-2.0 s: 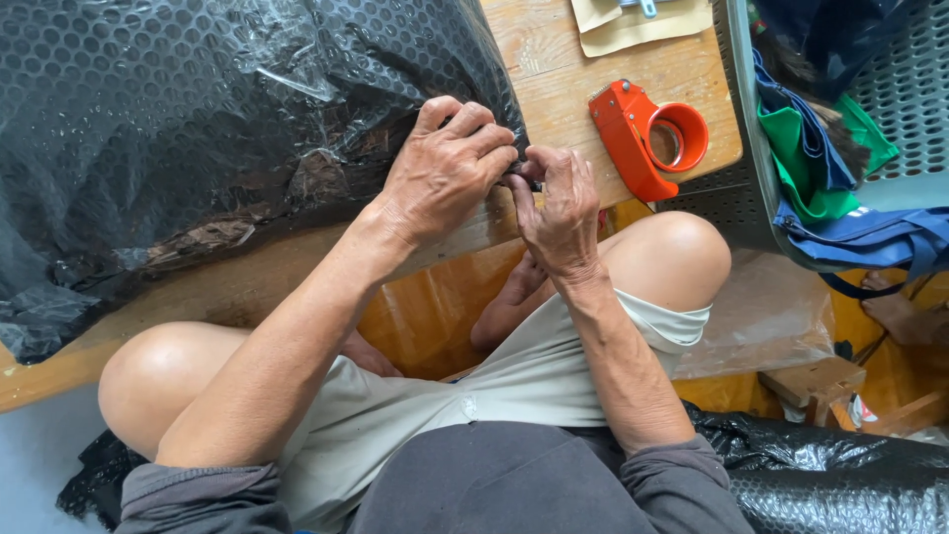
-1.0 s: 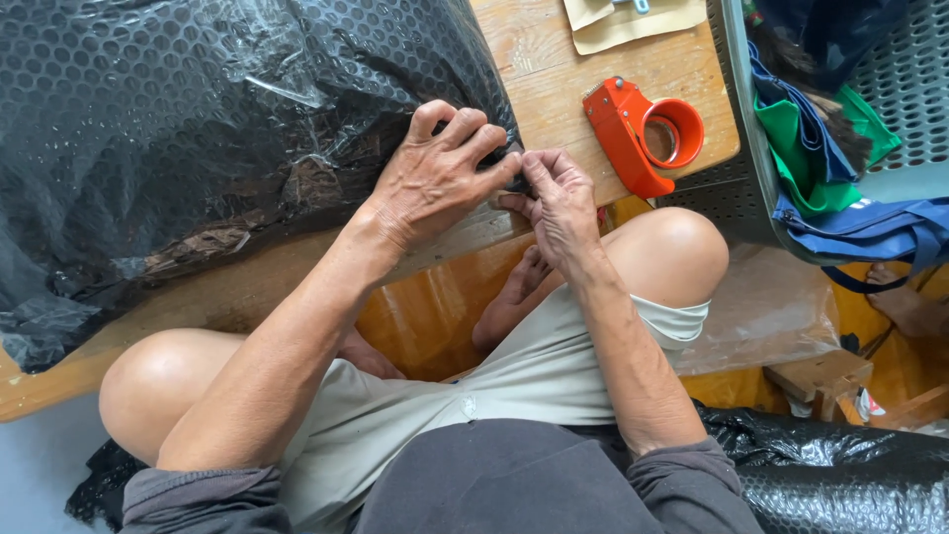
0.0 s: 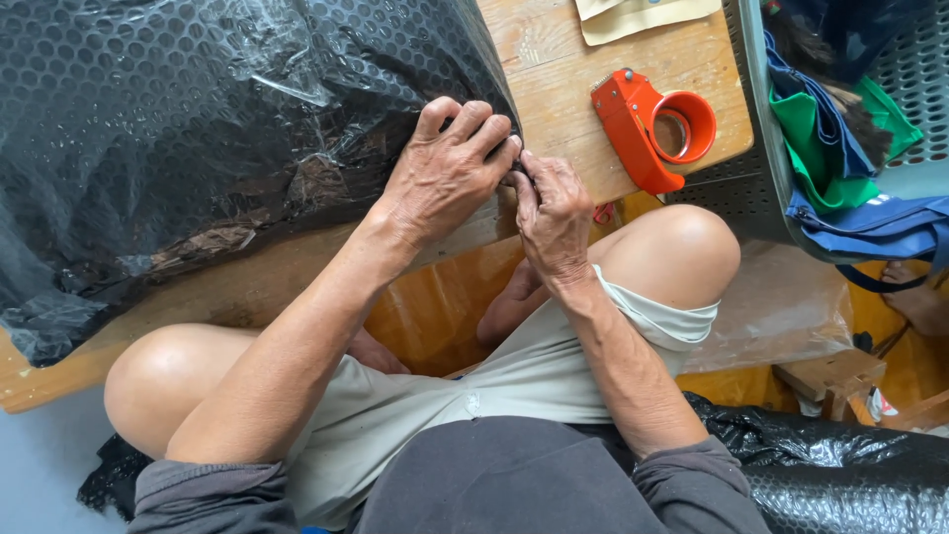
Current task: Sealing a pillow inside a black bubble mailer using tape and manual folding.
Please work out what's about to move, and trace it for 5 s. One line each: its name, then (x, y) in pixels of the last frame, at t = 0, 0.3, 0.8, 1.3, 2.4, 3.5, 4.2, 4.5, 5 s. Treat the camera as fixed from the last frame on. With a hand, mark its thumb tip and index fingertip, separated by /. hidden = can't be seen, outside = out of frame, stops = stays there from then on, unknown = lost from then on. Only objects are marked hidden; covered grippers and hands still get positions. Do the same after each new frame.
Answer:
left hand: (495, 156)/(508, 136) (489, 165)/(508, 133) (485, 157)/(498, 135) (489, 156)/(496, 142) (488, 162)/(499, 145) (503, 155)/(506, 142) (432, 176)/(435, 140) (427, 178)/(428, 154) (425, 156)/(417, 161)
right hand: (516, 178)/(520, 152) (516, 181)/(522, 154) (496, 177)/(509, 148) (498, 165)/(497, 143) (515, 198)/(534, 161) (509, 175)/(519, 148) (468, 179)/(475, 157) (475, 168)/(480, 164) (464, 166)/(466, 147)

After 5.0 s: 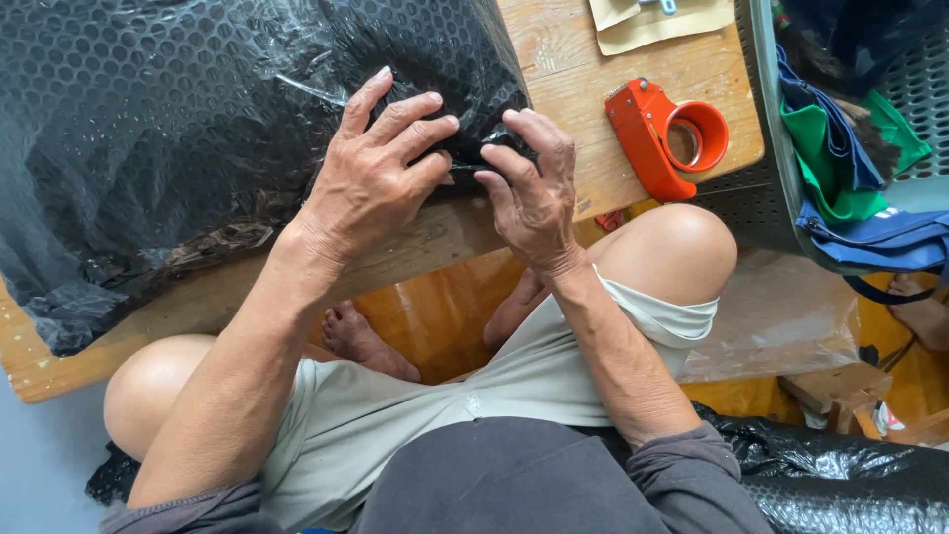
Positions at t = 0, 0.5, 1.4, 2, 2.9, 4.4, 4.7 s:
orange tape dispenser: (663, 136) (663, 136) (609, 228) (510, 295) (498, 300) (605, 193) (652, 131)
left hand: (441, 160)/(434, 165) (435, 160)/(447, 153) (464, 162)/(470, 124) (432, 208)/(466, 181) (479, 236)/(468, 212) (593, 370)/(585, 310) (440, 252)/(468, 165)
right hand: (479, 171)/(482, 152) (507, 158)/(528, 118) (608, 254)/(600, 238) (514, 310)/(508, 308) (477, 351)/(499, 325) (572, 221)/(608, 207) (621, 159)/(660, 151)

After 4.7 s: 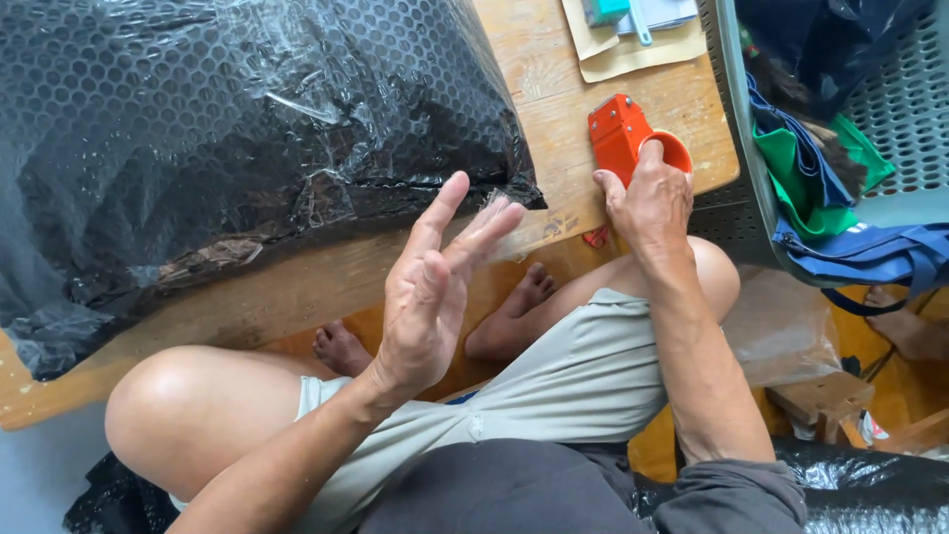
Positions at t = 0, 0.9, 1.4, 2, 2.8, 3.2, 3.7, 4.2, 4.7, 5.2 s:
black bubble mailer with pillow inside: (243, 139) (243, 139) (243, 139) (243, 139) (230, 144) (230, 153) (229, 156) (224, 146) (233, 139) (236, 143)
orange tape dispenser: (633, 145) (625, 163) stops
strip of clear tape: (497, 206) (495, 247) (474, 216) (516, 258) (483, 227) (455, 209) (448, 181) (468, 179) stops
left hand: (436, 263)/(460, 179) (502, 322)/(460, 209) (465, 299)/(442, 195) (500, 270)/(494, 226) (437, 176)/(443, 162) (435, 174)/(452, 124) (431, 171)/(450, 122) (439, 185)/(448, 117) (433, 178)/(450, 124) (434, 179)/(456, 135)
right hand: (605, 172)/(642, 164) (513, 248)/(504, 249) (515, 231)/(489, 221) (544, 254)/(548, 250) (493, 224)/(504, 218) (462, 202)/(475, 203) (449, 180)/(465, 180) (443, 193)/(495, 119) (461, 191)/(491, 142) (464, 189)/(481, 160)

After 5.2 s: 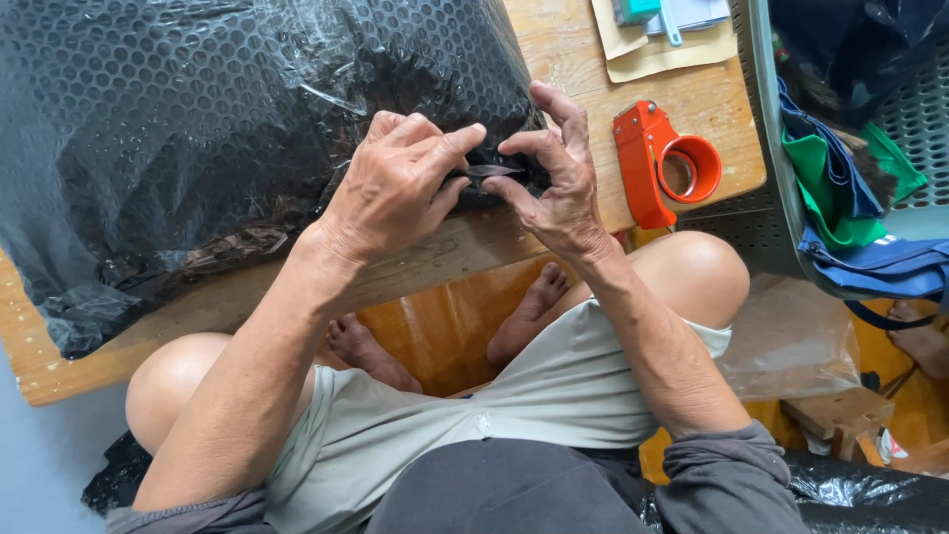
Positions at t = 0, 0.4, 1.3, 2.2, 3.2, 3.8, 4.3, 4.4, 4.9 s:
left hand: (456, 173)/(482, 130) (459, 180)/(480, 119) (469, 148)/(463, 92) (449, 115)/(442, 90) (453, 141)/(453, 97) (441, 136)/(456, 109) (442, 155)/(444, 89) (445, 155)/(439, 88) (442, 162)/(436, 91)
right hand: (485, 184)/(504, 156) (490, 176)/(500, 169) (488, 162)/(547, 119) (480, 143)/(520, 121) (502, 148)/(513, 104) (489, 177)/(512, 100) (466, 176)/(519, 103) (467, 173)/(520, 103) (471, 182)/(520, 100)

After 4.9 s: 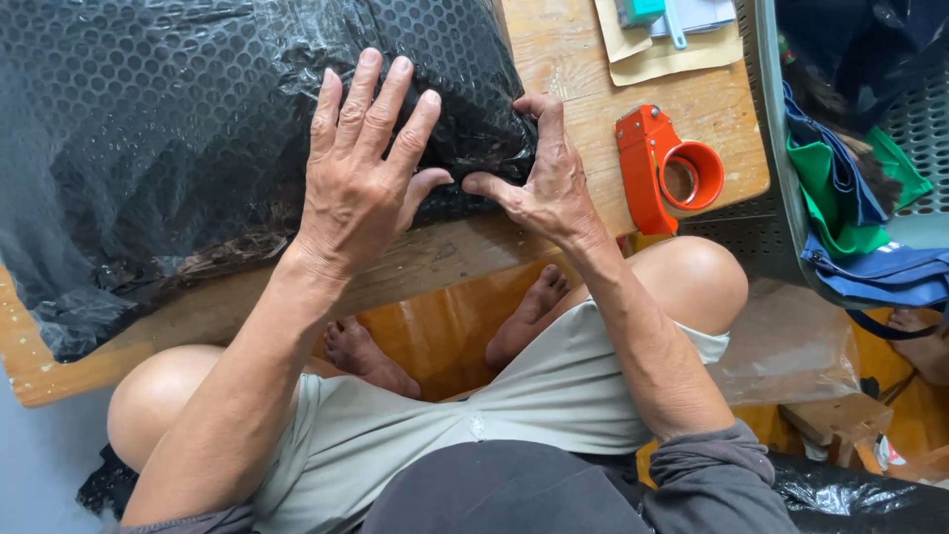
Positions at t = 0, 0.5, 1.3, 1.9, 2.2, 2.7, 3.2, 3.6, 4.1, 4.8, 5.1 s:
black bubble mailer with pillow inside: (258, 131) (259, 133) (267, 139) (271, 145) (275, 152) (255, 154) stops
orange tape dispenser: (663, 168) (663, 168) (663, 168) (657, 161) (657, 156) (574, 282) (494, 318) (481, 335) (473, 329) (473, 343) (469, 349)
left hand: (442, 167)/(437, 96) (425, 160)/(411, 155) (422, 156)/(397, 172) (426, 153)/(395, 169) (428, 145)/(386, 147) (428, 222)/(417, 206) (420, 251)/(428, 245) (448, 269)/(426, 257) (436, 263)/(407, 254) (417, 255)/(385, 255) (399, 241)/(369, 242)
right hand: (471, 188)/(521, 106) (467, 182)/(509, 112) (514, 179)/(545, 132) (627, 178)/(675, 162) (626, 179)/(664, 172) (573, 301)/(576, 281) (497, 336)/(500, 321) (486, 350)/(486, 335) (464, 366)/(481, 340) (464, 379)/(480, 356) (462, 385)/(479, 359)

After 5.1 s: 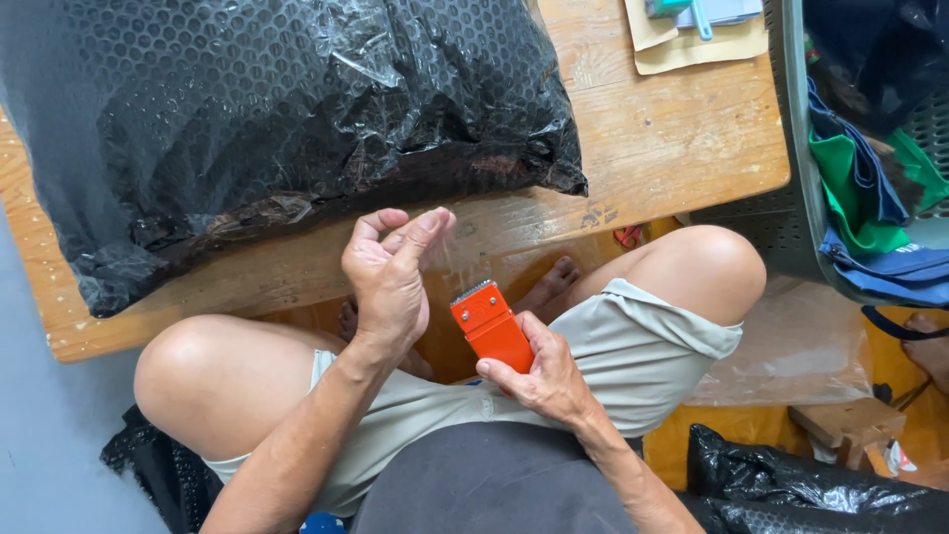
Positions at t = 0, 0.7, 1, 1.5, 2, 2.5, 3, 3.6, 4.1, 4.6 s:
orange tape dispenser: (492, 329) (511, 317) (526, 312) (554, 295) (681, 163) (666, 173) stops
strip of clear tape: (463, 255) (517, 303) (547, 330) (607, 383) (557, 218) (531, 233) (510, 241) (548, 226) (478, 189) (454, 166)
left hand: (431, 214)/(401, 215) (515, 287)/(492, 284) (547, 347)/(549, 349) (626, 469)/(600, 474) (447, 227)/(453, 218) (421, 222)/(441, 216) (480, 268)/(450, 248) (436, 162)/(449, 136) (419, 162)/(443, 105) (418, 144)/(434, 101)
right hand: (483, 365)/(500, 341) (487, 330)/(513, 324) (507, 336)/(518, 335) (545, 302)/(539, 302) (640, 189)/(686, 180) (574, 238)/(570, 214) (550, 256)/(547, 258) (585, 227)/(600, 211) (495, 174)/(508, 164) (466, 150)/(477, 141)

